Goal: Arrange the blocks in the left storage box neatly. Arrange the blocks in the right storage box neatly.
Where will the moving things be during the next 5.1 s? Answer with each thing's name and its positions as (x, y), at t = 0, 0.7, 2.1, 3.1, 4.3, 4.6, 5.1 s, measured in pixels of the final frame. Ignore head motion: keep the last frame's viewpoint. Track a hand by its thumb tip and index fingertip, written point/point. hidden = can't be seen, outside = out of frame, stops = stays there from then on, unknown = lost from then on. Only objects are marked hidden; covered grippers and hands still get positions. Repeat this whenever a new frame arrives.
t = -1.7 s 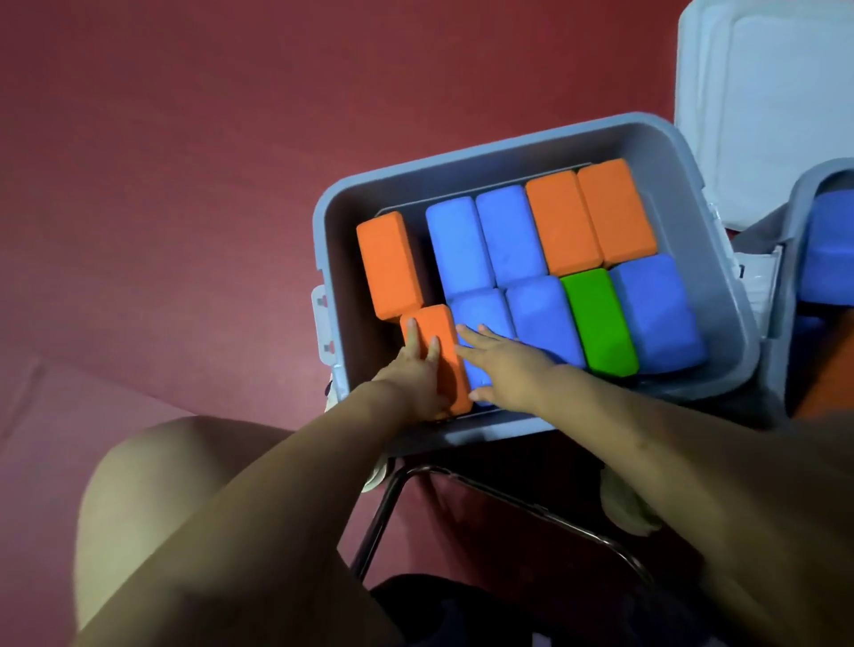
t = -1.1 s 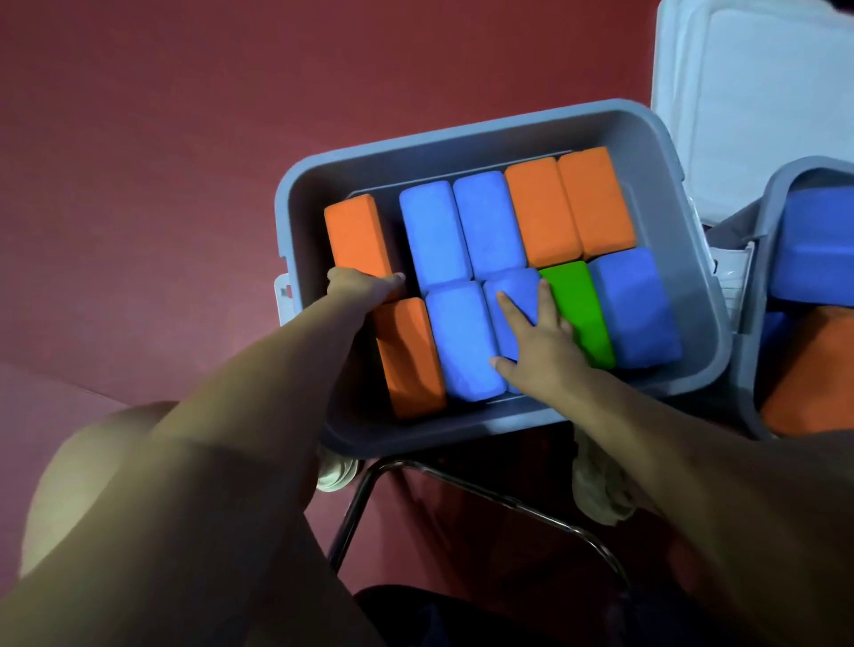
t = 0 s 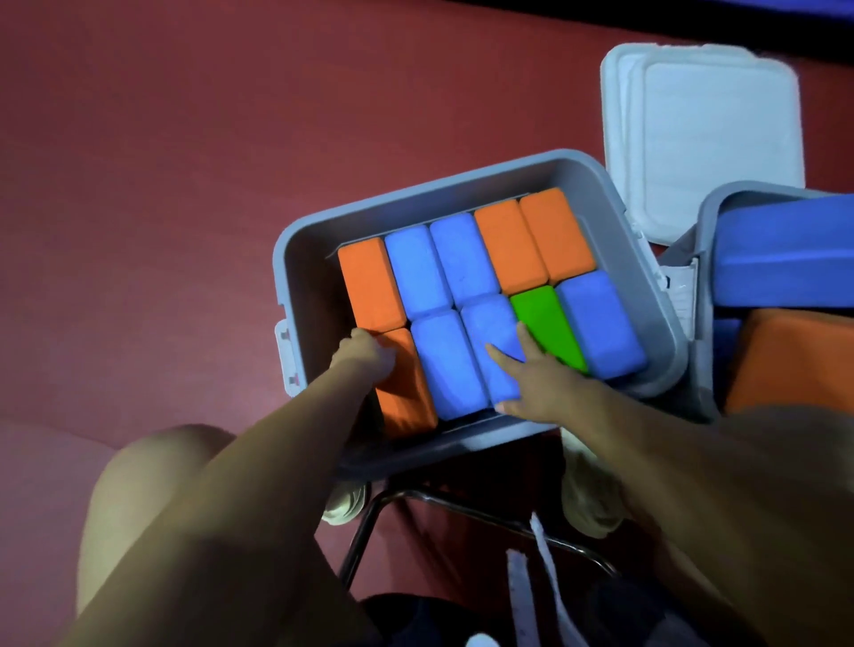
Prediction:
grey storage box: (480, 310) (486, 315) (435, 255) stops
grey storage box: (787, 307) (787, 307) (787, 307) (787, 307) (787, 307) (787, 307) (794, 343)
orange foam block: (403, 383) (365, 276) stops
left hand: (389, 345)/(357, 342) (424, 460)/(431, 434) (825, 236)/(750, 238) outside outside/(851, 412) (754, 358)/(737, 385) (689, 366)/(683, 391)
right hand: (494, 406)/(491, 342) (558, 422)/(547, 409) (768, 296)/(776, 264) outside outside outside outside

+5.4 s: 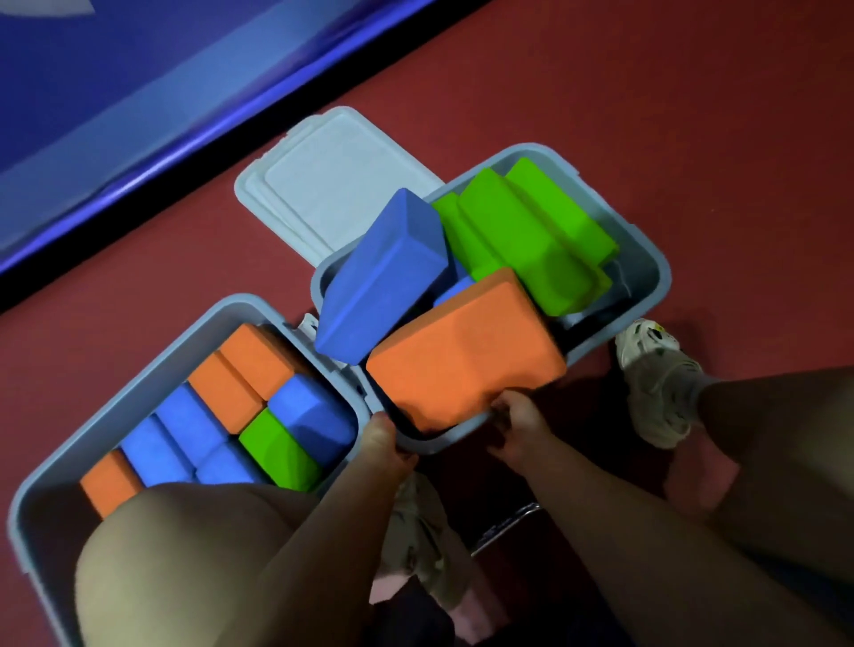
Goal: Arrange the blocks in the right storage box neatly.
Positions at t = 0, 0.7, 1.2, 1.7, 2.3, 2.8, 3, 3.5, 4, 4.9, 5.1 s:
blue foam block: (383, 276) (379, 276) (380, 270) (365, 255) (269, 340) (325, 403) (297, 399) (244, 411) (283, 448) stops
orange foam block: (466, 351) (466, 351) (470, 359) (444, 356) (448, 358) (303, 321) (276, 325) (242, 351) (220, 374) stops
blue foam block: hidden hidden hidden hidden hidden hidden hidden (394, 357) (394, 357) (415, 353) (418, 350)
blue foam block: (454, 287) (454, 287) (454, 287) (454, 287) (454, 287) (454, 287) (454, 287) (454, 287) (454, 287) (438, 284) (436, 281)
left hand: (393, 406)/(409, 412) (420, 315)/(362, 259) (413, 297)/(367, 229) (383, 284)/(368, 195) (273, 348)/(140, 322) (274, 391)/(252, 368) (234, 376)/(231, 364) (199, 405)/(186, 394) (116, 386)/(140, 384) (431, 369)/(405, 366) (441, 345)/(387, 336)
right hand: (489, 405)/(489, 401) (491, 293)/(491, 296) (509, 335)/(548, 304) (473, 360)/(513, 296) (440, 357)/(473, 272) (327, 383)/(225, 327) (285, 379)/(204, 361) (284, 434)/(221, 402) (253, 457)/(205, 420) (461, 353)/(486, 327) (462, 345)/(485, 319)

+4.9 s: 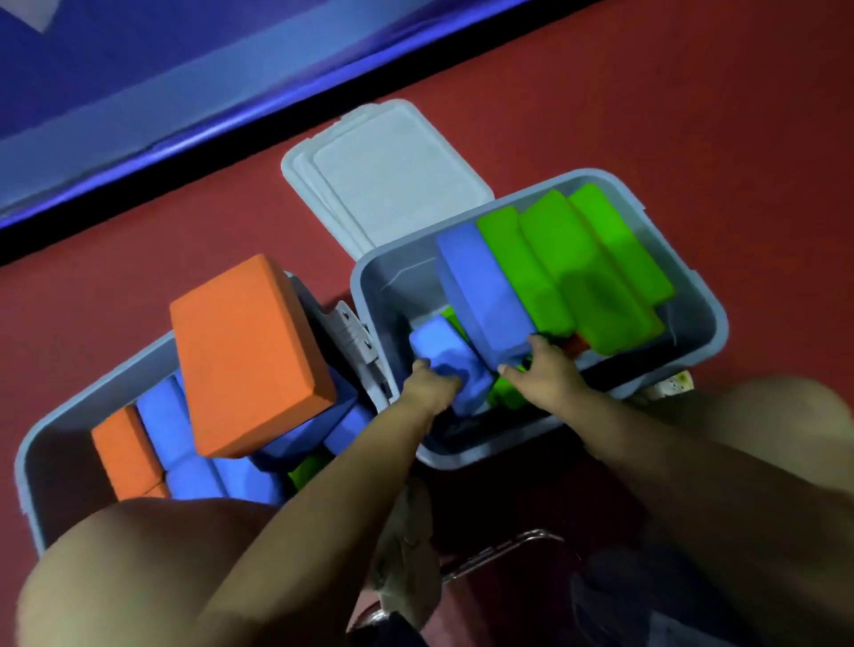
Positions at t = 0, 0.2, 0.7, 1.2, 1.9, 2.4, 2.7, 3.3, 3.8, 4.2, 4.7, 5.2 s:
blue foam block: (450, 360) (451, 357) (434, 354) (418, 317) (416, 312) stops
blue foam block: (484, 293) (483, 290) (484, 285) (484, 287) (478, 283) (491, 359) (472, 389) (445, 389) (439, 386) (443, 389) (459, 392) (459, 387)
green foam block: (483, 360) (483, 360) (483, 360) (483, 360) (483, 360) (483, 360) (483, 360) (483, 360) (483, 360) (483, 360) (475, 336) (478, 330)
left hand: (465, 379)/(436, 370) (476, 356)/(421, 337) (465, 357)/(413, 330) (443, 326)/(400, 295) (412, 288)/(393, 289) (445, 343)/(471, 354) (386, 350)/(423, 357) (386, 357)/(408, 369) (395, 346)/(413, 356) (428, 366)/(422, 360) (433, 398)/(440, 361) (434, 364)/(432, 353)
right hand: (499, 368)/(527, 346) (500, 359)/(526, 337) (486, 365)/(533, 322) (492, 352)/(536, 319) (479, 336)/(510, 285) (445, 302)/(471, 262) (414, 378)/(450, 313) (420, 413)/(432, 332) (420, 420)/(434, 343) (453, 399)/(476, 337) (466, 393)/(467, 386) (487, 368)/(489, 385)

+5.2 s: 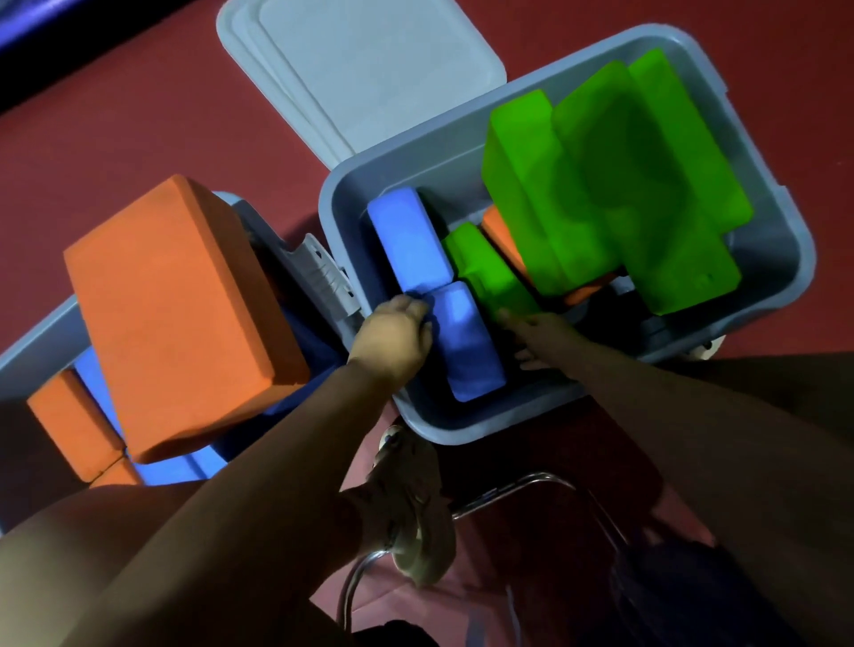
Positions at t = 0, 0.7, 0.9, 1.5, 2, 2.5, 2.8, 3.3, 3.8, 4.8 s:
blue foam block: (463, 340) (467, 341) (457, 346) (466, 343) (467, 344) (467, 343) (471, 359) stops
green foam block: (490, 276) (492, 273) (489, 271) (470, 241) (456, 221) (454, 215) (465, 221) stops
green foam block: (640, 187) (640, 187) (640, 187) (640, 187) (640, 187) (640, 187) (640, 187) (621, 184) (637, 156) (560, 293)
left hand: (433, 318)/(429, 301) (452, 338)/(456, 291) (453, 361)/(444, 307) (453, 312)/(434, 289) (432, 288)/(411, 272) (457, 288)/(445, 275) (465, 278)/(455, 276) (549, 290)/(523, 283) (536, 245)/(510, 257) (493, 350)/(511, 352)
right hand: (497, 317)/(499, 336) (508, 342)/(545, 308) (498, 335)/(542, 294) (428, 211)/(476, 172) (420, 183)/(455, 163) (436, 192)/(464, 168) (489, 234)/(513, 226) (643, 321)/(723, 214) (658, 265)/(759, 157) (541, 211)/(600, 145)

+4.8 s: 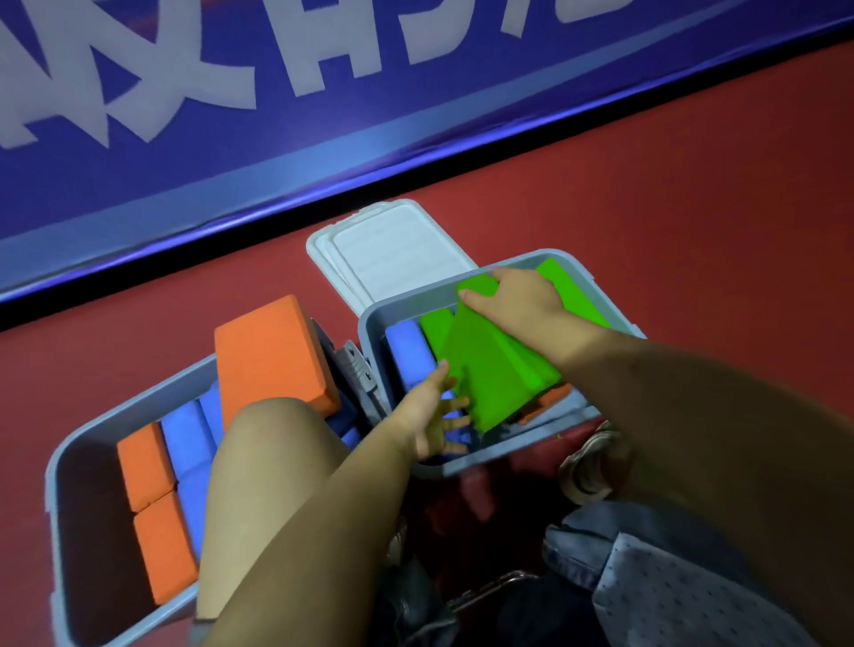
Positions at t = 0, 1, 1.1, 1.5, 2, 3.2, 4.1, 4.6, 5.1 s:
blue foam block: (451, 420) (442, 406) (442, 405) (459, 429) stops
green foam block: (491, 354) (487, 390) (485, 391) (497, 404) stops
green foam block: (496, 321) (496, 321) (496, 321) (494, 323) (488, 314) (417, 348) (437, 343) stops
green foam block: (571, 291) (571, 291) (571, 291) (571, 291) (571, 291) (561, 308) (544, 285) (408, 296) (391, 322)
left hand: (448, 361)/(463, 380) (432, 380)/(451, 390) (435, 380)/(454, 389) (456, 368)/(478, 384) (438, 371)/(459, 388) (448, 339)/(425, 319) (492, 309)/(484, 324) (398, 250)/(353, 256) (460, 286)/(454, 311)
right hand: (463, 291)/(492, 276) (468, 426)/(479, 416) (473, 418)/(482, 408) (505, 347)/(517, 328) (503, 356)/(531, 317) (565, 316)/(588, 344) (543, 305)/(589, 314) (444, 353)/(469, 294) (444, 414)/(452, 352)

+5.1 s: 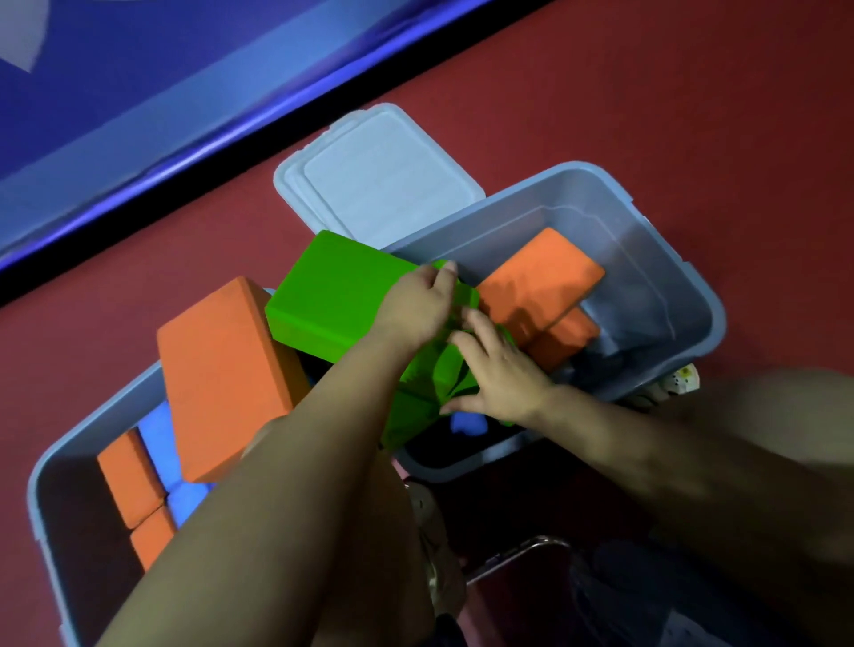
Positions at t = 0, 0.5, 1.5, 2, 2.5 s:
green foam block: (367, 307) (364, 305) (353, 326) stops
orange foam block: (539, 283) (539, 283) (547, 263) (549, 257) (572, 215)
orange foam block: (563, 339) (563, 339) (563, 339) (560, 332) (559, 317)
left hand: (450, 257)/(446, 288) (485, 261)/(469, 284) unknown
right hand: (445, 418)/(449, 340) (495, 367)/(511, 292) unknown

